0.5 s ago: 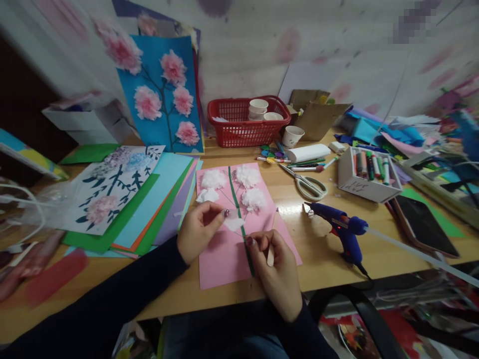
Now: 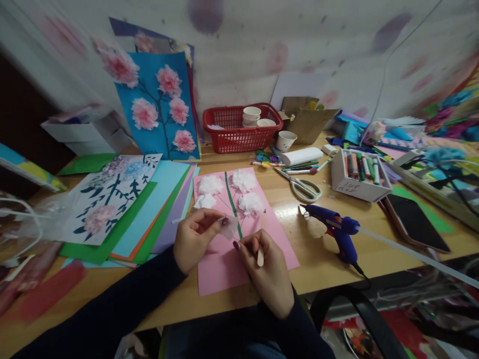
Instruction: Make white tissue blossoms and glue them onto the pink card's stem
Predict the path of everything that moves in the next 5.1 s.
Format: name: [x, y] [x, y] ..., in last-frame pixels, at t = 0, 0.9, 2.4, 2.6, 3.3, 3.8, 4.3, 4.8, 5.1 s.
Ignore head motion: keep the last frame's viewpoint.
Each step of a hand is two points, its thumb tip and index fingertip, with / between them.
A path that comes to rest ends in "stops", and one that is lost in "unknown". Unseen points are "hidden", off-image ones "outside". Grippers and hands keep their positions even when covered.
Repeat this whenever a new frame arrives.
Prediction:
wooden craft stick: [261, 246] [300, 256] [272, 222] [276, 225] [290, 228] [275, 228] [273, 225] [278, 226] [275, 229]
left hand: [226, 220]/[223, 218] [238, 225]/[234, 224] [245, 238]/[239, 206] [244, 236]/[239, 207] [239, 257]/[236, 248] [237, 258]/[234, 255] [236, 257]/[234, 256] [239, 268]/[233, 256] [240, 257]/[233, 253]
right hand: [238, 241]/[253, 252] [344, 281]/[278, 245] [274, 214]/[263, 222] [289, 218]/[272, 224] [314, 234]/[288, 236] [283, 221]/[272, 230] [281, 221]/[270, 230] [288, 223]/[274, 230] [291, 223]/[275, 233]

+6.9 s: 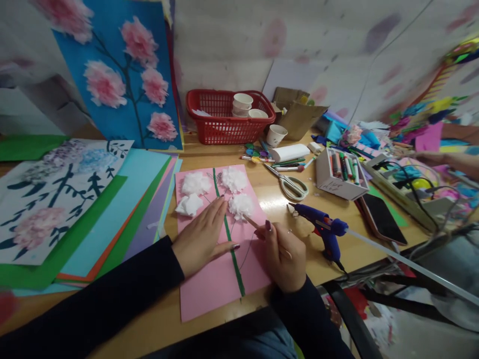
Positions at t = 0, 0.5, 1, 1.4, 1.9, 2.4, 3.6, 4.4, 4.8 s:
wooden craft stick: [260, 229] [267, 235] [280, 235] [290, 234] [282, 219] [285, 230] [276, 215] [280, 219] [280, 219]
stack of white tissue squares: [189, 206] [189, 206] [189, 206] [189, 206] [189, 206] [189, 206] [176, 218] [113, 219] [159, 204]
left hand: [236, 243]/[231, 204] [235, 244]/[230, 205] [236, 239]/[234, 201] [246, 230]/[248, 229] [248, 213]/[242, 187] [242, 234]/[249, 213] [175, 222]/[185, 219] [131, 215]/[115, 209] [155, 202]/[154, 205]
right hand: [269, 227]/[257, 236] [277, 236]/[262, 238] unknown

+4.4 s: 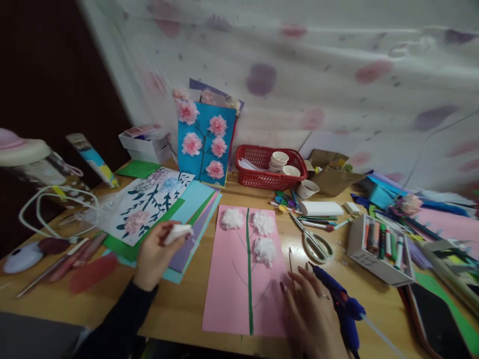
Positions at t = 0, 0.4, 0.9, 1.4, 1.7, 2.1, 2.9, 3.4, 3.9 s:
stack of white tissue squares: [178, 233] [205, 233] [206, 217] [207, 223] [210, 224] [242, 312] [268, 283] [231, 266] [239, 279]
left hand: [188, 235]/[179, 226] [202, 230]/[201, 232] [203, 220]/[209, 218] [203, 220]/[204, 223] [205, 226]/[207, 230] [214, 296]/[221, 270] [226, 273]/[239, 266] [224, 239]/[238, 232] [221, 245]/[228, 247]
right hand: [289, 289]/[287, 276] [220, 237]/[216, 230] [214, 207]/[208, 204] [212, 214]/[206, 211] [209, 217]/[208, 215] [240, 293]/[227, 293] [257, 287]/[252, 264] [216, 266]/[219, 264] [230, 299]/[223, 289]

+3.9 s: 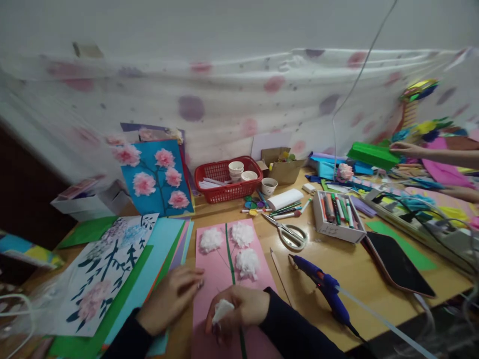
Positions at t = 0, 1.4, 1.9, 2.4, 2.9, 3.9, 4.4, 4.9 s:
stack of white tissue squares: [222, 311] [223, 299] [252, 335] [248, 297] [245, 272] [218, 305] stops
strip of small paint pots: [254, 204] [288, 220] stops
left hand: [200, 280]/[208, 277] [277, 212]/[273, 211] outside/[220, 320] outside/[223, 309] [204, 301]/[209, 288] [209, 299]/[211, 307] [213, 303]/[214, 302] [214, 303]/[217, 306]
right hand: [215, 340]/[210, 330] [217, 326]/[202, 311] outside unknown

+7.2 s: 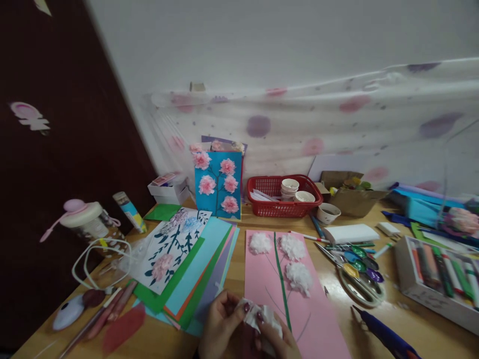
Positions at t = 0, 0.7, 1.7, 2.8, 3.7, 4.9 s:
stack of white tissue squares: [268, 320] [277, 337] [284, 321] [284, 324] [281, 350] [281, 344]
white tissue square: [246, 310] [238, 299] [260, 308] [258, 312] [258, 337] [259, 327]
left hand: [247, 302]/[241, 306] [249, 298]/[239, 305] [261, 308]/[257, 317] [264, 318]/[249, 317] outside/[252, 344] [265, 346]/[254, 328]
right hand: [257, 315]/[252, 315] [272, 302]/[267, 321] [267, 304]/[265, 316] [266, 307]/[269, 319] [261, 335]/[259, 350] [265, 329]/[260, 343]

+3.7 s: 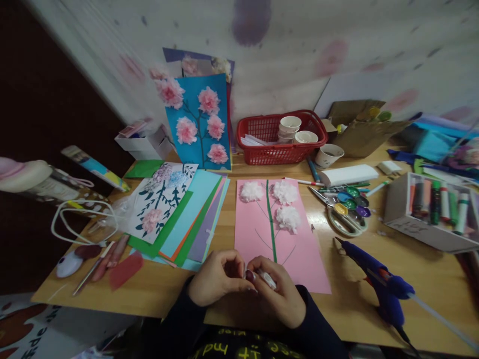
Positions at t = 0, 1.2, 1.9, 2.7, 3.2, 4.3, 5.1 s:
stack of white tissue squares: [267, 280] [267, 276] [267, 275] [266, 274] [268, 270] [273, 265] [274, 288]
white tissue square: [246, 272] [247, 264] [247, 263] [245, 258] [248, 254] [234, 249] [250, 283]
left hand: [261, 290]/[240, 277] [252, 278]/[242, 265] [238, 262]/[246, 262] [241, 256]/[243, 257] [242, 257]/[244, 251] [237, 253]/[233, 252] [240, 275]/[246, 282]
right hand: [248, 272]/[246, 280] [252, 267]/[248, 275] [252, 266]/[249, 273] [250, 265]/[250, 272] [254, 259]/[253, 273] [258, 254]/[261, 248] [249, 283]/[250, 283]

